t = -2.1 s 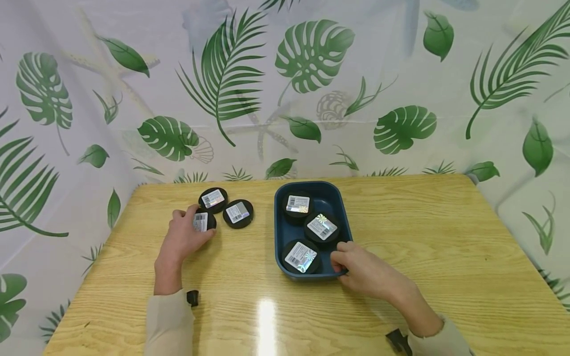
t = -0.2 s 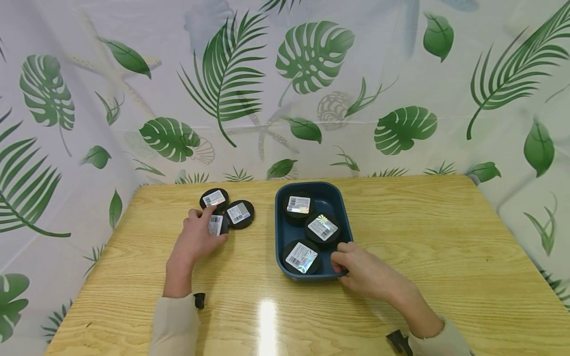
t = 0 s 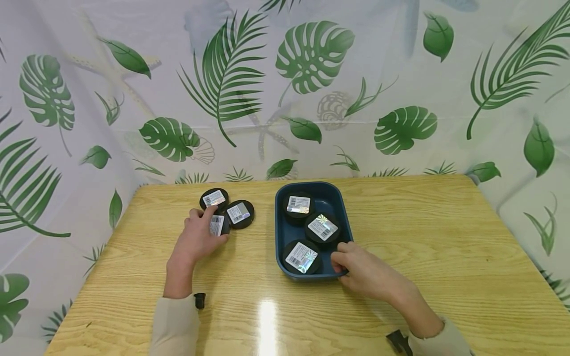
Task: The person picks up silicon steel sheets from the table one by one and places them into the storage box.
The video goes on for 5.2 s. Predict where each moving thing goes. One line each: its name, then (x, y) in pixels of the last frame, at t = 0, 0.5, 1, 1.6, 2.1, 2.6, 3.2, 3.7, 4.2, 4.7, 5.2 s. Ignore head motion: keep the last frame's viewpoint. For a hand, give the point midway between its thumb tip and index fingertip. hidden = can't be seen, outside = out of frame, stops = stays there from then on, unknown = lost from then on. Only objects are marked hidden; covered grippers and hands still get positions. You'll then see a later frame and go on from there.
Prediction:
black round disc with label: (216, 225) (218, 226) (219, 226) (223, 228) (227, 228) (231, 228) (238, 230) (244, 233) (249, 236) (253, 239) (262, 244)
left hand: (236, 217) (237, 217) (238, 217) (242, 219) (247, 219) (250, 219) (258, 221) (264, 224) (267, 227) (272, 230) (281, 236)

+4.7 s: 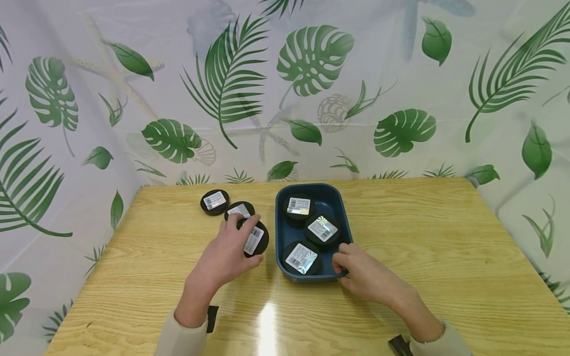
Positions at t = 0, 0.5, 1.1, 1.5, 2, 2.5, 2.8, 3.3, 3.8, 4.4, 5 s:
black round disc with label: (253, 239) (262, 244) (271, 247) (274, 246) (277, 245) (282, 244) (287, 244) (296, 247) (298, 245) (302, 248) (304, 249)
left hand: (272, 231) (281, 237) (290, 239) (292, 238) (295, 237) (299, 236) (304, 237) (311, 241) (313, 241) stops

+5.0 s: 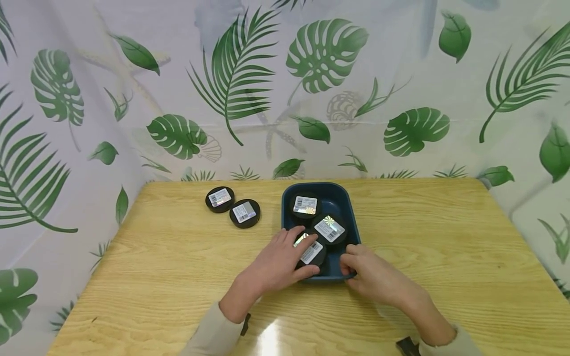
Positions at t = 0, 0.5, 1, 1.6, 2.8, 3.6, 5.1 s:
left hand: (323, 245) (322, 244) (322, 244) (322, 243) (322, 243) (309, 231) (269, 215)

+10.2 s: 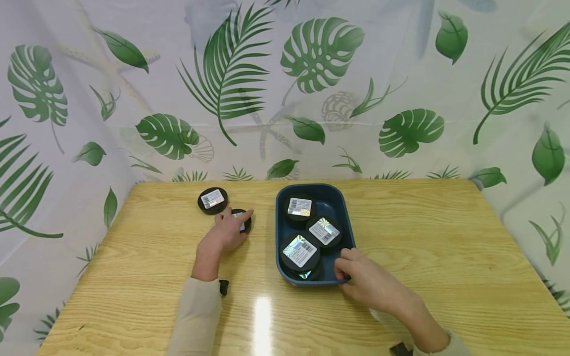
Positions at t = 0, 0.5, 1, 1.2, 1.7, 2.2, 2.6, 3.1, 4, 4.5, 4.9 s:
black round disc with label: (238, 222) (237, 223) (238, 224) (238, 225) (239, 225) (240, 225) (242, 224) (245, 222) (251, 221) (255, 221) (264, 223)
left hand: (261, 218) (261, 220) (262, 221) (262, 221) (263, 223) (264, 223) (266, 221) (269, 221) (276, 221) (280, 222) (290, 225)

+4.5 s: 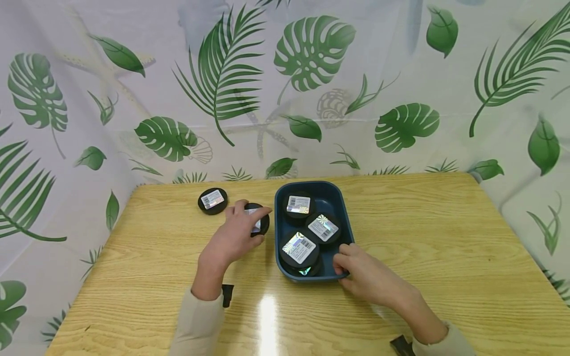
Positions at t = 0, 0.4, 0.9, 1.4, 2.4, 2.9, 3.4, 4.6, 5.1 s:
black round disc with label: (254, 220) (263, 221) (269, 223) (274, 225) (279, 222) (294, 218) (316, 213) (325, 222) (324, 223)
left hand: (279, 219) (288, 223) (294, 226) (297, 228) (302, 223) (318, 219) (337, 215) (344, 221) (340, 221)

